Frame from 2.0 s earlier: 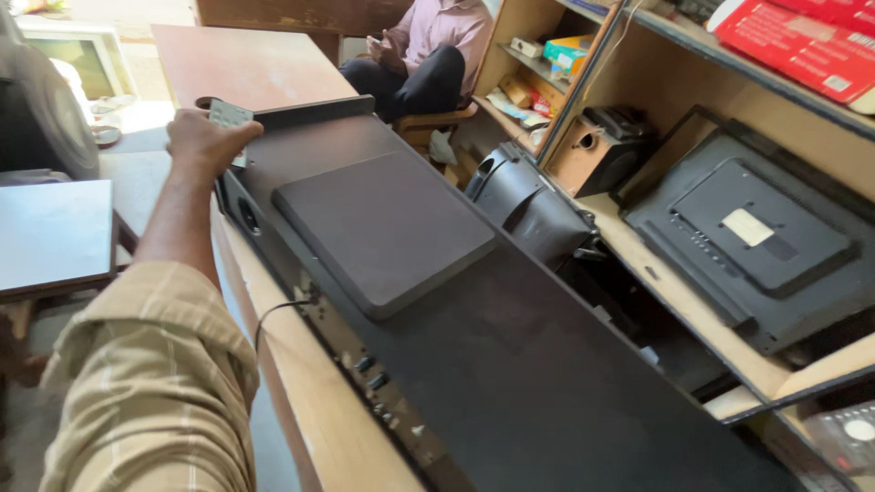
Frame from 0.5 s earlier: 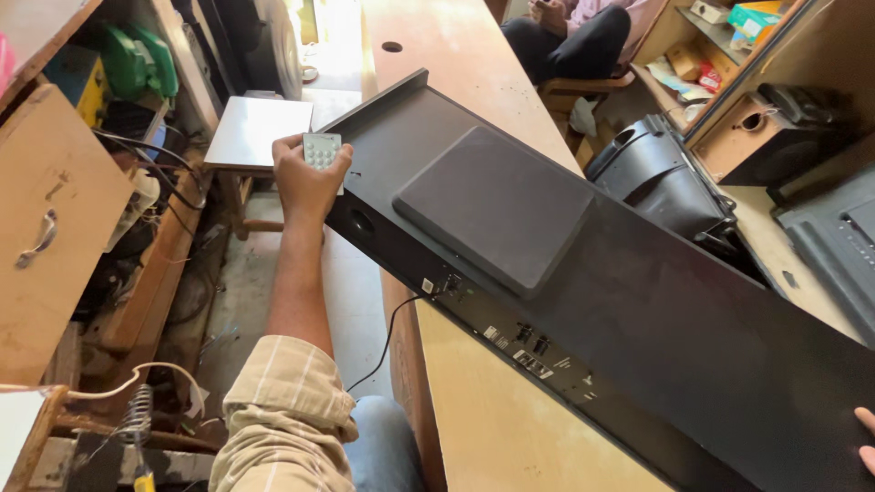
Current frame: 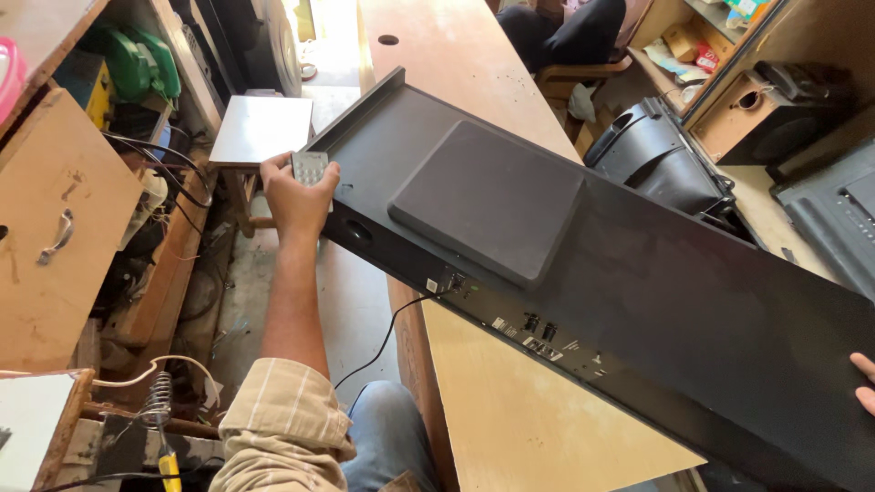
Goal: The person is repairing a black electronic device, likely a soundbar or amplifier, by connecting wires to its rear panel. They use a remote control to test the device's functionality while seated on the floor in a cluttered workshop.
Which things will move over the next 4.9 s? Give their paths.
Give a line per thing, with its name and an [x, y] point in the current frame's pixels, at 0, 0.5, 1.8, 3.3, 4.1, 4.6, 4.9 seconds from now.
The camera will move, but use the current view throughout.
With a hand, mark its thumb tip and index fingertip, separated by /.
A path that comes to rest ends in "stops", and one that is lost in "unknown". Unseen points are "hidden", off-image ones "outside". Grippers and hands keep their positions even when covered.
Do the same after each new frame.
large black tower speaker: [567, 284] [576, 289] [547, 275] [547, 293] stops
small grey remote control: [309, 169] [283, 162] [241, 265] [470, 425] stops
small black speaker module with wires: hidden hidden hidden hidden outside [560, 486] [553, 474]
left hand: [334, 164]/[310, 163] [300, 163]/[281, 161] [258, 259]/[245, 261] outside outside outside/[555, 434] outside/[557, 444]
right hand: [837, 383]/[831, 355] [845, 374]/[840, 369] [819, 322]/[842, 316] [459, 422]/[461, 409] [476, 439]/[475, 428] [604, 442]/[571, 431] [572, 425]/[559, 413]

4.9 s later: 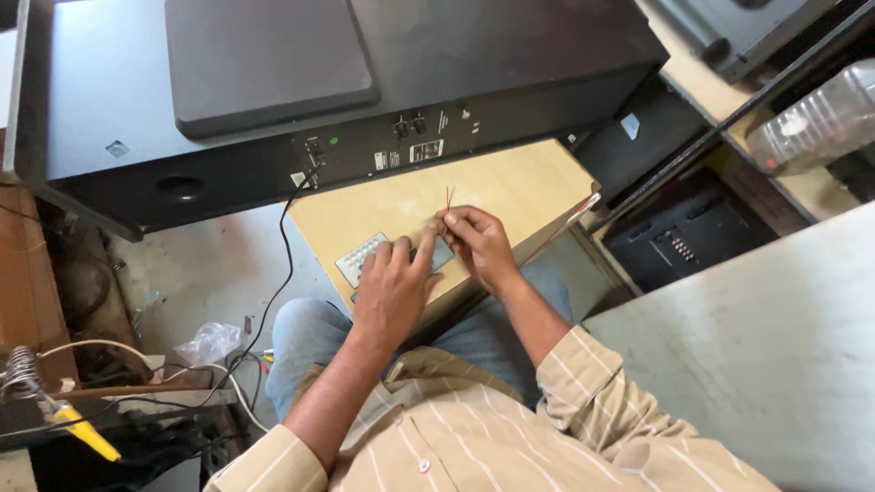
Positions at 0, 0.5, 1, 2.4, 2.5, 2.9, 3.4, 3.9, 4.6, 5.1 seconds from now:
small black speaker module with wires: [432, 254] [433, 227] [423, 251] [430, 246] [430, 246] [429, 245] [434, 245] stops
left hand: [435, 279]/[428, 229] [443, 237]/[425, 205] [435, 173]/[433, 166] [436, 160]/[441, 166] [437, 159]/[442, 165] [441, 160]/[443, 161] [449, 160]/[448, 160] [451, 164]/[448, 169] [434, 157]/[435, 165] [435, 152]/[438, 163]
right hand: [452, 218]/[442, 215] [444, 176]/[441, 166] [438, 166]/[439, 161] [449, 161]/[451, 155] [450, 161]/[453, 153] [451, 158]/[456, 148] [452, 158]/[450, 151] [457, 154]/[454, 157] [448, 166]/[459, 148] [450, 163]/[463, 151]

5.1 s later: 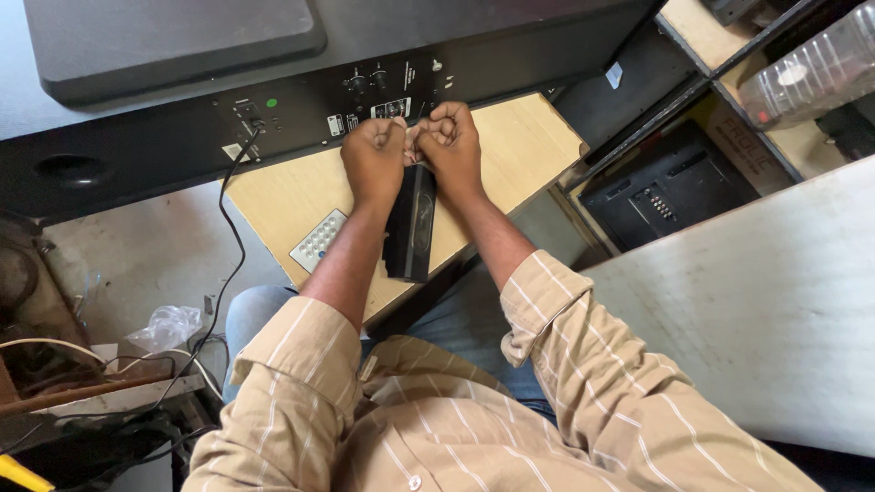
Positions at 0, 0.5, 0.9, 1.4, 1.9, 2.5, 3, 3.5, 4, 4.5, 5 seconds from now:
left hand: [400, 118]/[405, 131] [405, 118]/[406, 121] [408, 123]/[400, 120] [404, 121]/[399, 118] [373, 166]/[373, 165] [367, 251]/[371, 255] [376, 268]/[380, 268] [333, 289]/[343, 262] [351, 296]/[358, 274] [356, 300]/[366, 283] [360, 302]/[367, 286]
right hand: [418, 131]/[433, 116] [424, 128]/[428, 111] [426, 126]/[423, 111] [422, 124]/[416, 111] [415, 122]/[411, 107] [424, 112]/[427, 97] [443, 115]/[441, 104] [443, 117]/[440, 106] [437, 121]/[439, 108] [433, 125]/[436, 106] [432, 127]/[434, 108]

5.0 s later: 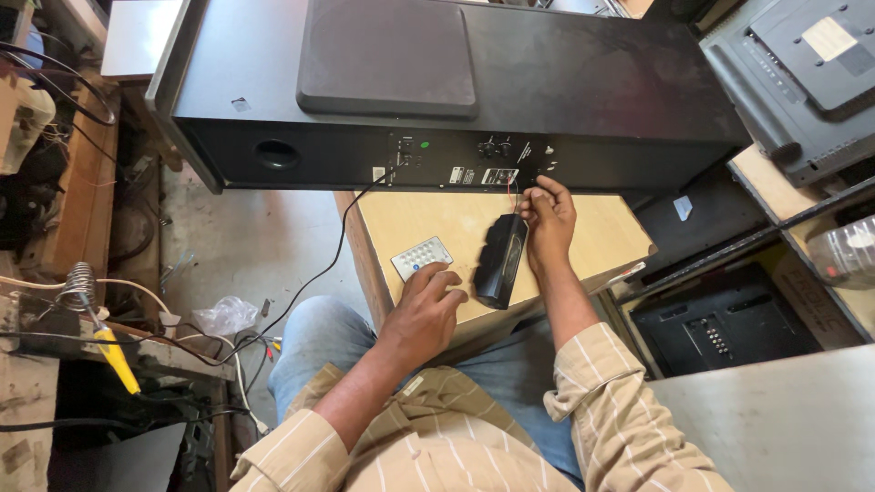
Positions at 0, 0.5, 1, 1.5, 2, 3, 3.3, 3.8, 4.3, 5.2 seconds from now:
left hand: [451, 309]/[461, 298] [452, 309]/[462, 300] [452, 310]/[460, 300] [451, 309]/[461, 298] [236, 82]/[247, 73] [230, 89]/[232, 90] [234, 86]/[236, 85] [388, 160]/[382, 162] [492, 184]/[496, 173] [494, 177]/[487, 175]

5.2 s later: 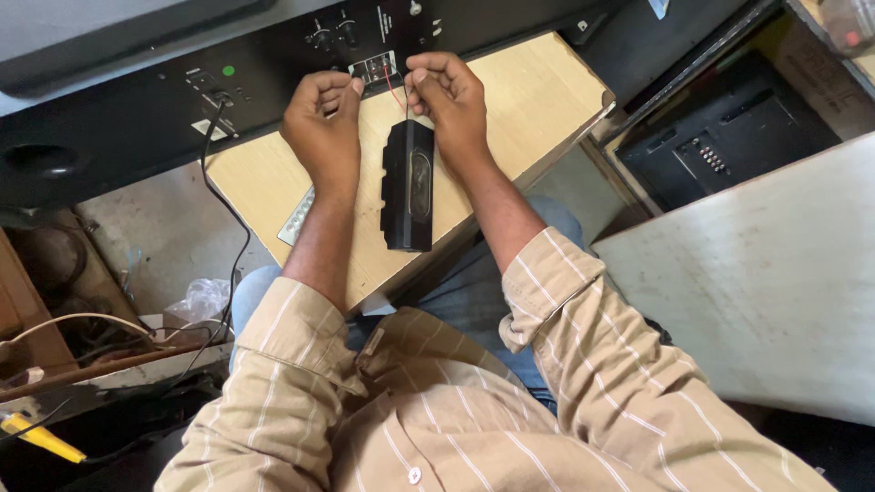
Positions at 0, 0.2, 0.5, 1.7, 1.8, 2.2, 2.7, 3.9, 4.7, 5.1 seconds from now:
left hand: [356, 80]/[346, 81] [358, 79]/[348, 80] [357, 77]/[347, 81] [351, 73]/[340, 78] [351, 73]/[339, 73] [354, 77]/[347, 74] [353, 73]/[348, 69] [355, 75]/[349, 64] [357, 69]/[342, 79] [359, 72]/[321, 103]

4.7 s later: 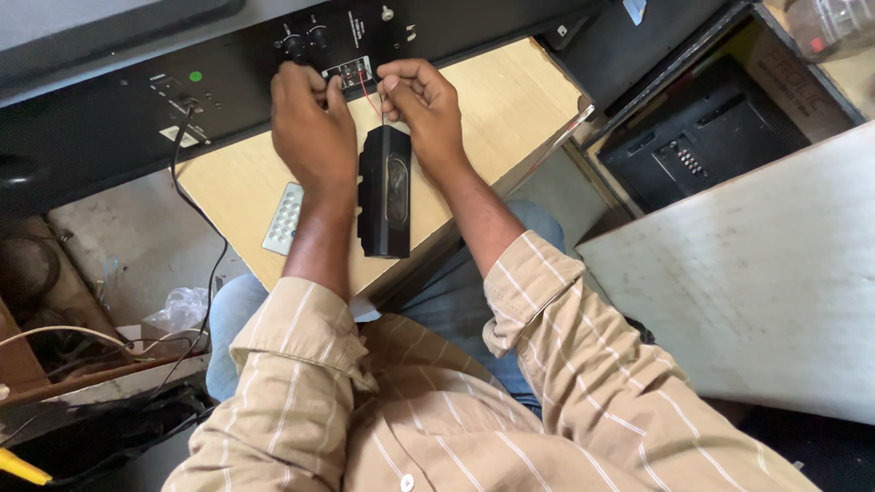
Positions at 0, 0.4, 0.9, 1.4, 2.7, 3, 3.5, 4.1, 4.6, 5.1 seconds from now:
small grey remote control: [286, 220] [286, 220] [286, 220] [286, 220] [286, 220] [286, 220] [287, 214] [308, 220] [309, 218] [289, 229]
left hand: [335, 78]/[320, 89] [338, 81]/[301, 112] [335, 78]/[300, 110] [323, 94]/[294, 123] [320, 81]/[301, 109] [314, 100]/[303, 117] [302, 227]/[304, 230] [337, 239]/[345, 244] [316, 236]/[327, 245] [299, 237]/[276, 213]
right hand: [390, 79]/[382, 72] [389, 82]/[381, 73] [391, 81]/[381, 73] [388, 82]/[379, 73] [392, 79]/[382, 70] [392, 75]/[384, 67] [398, 80]/[392, 69] [407, 88]/[400, 77] [406, 91]/[399, 82] [407, 98]/[402, 85]

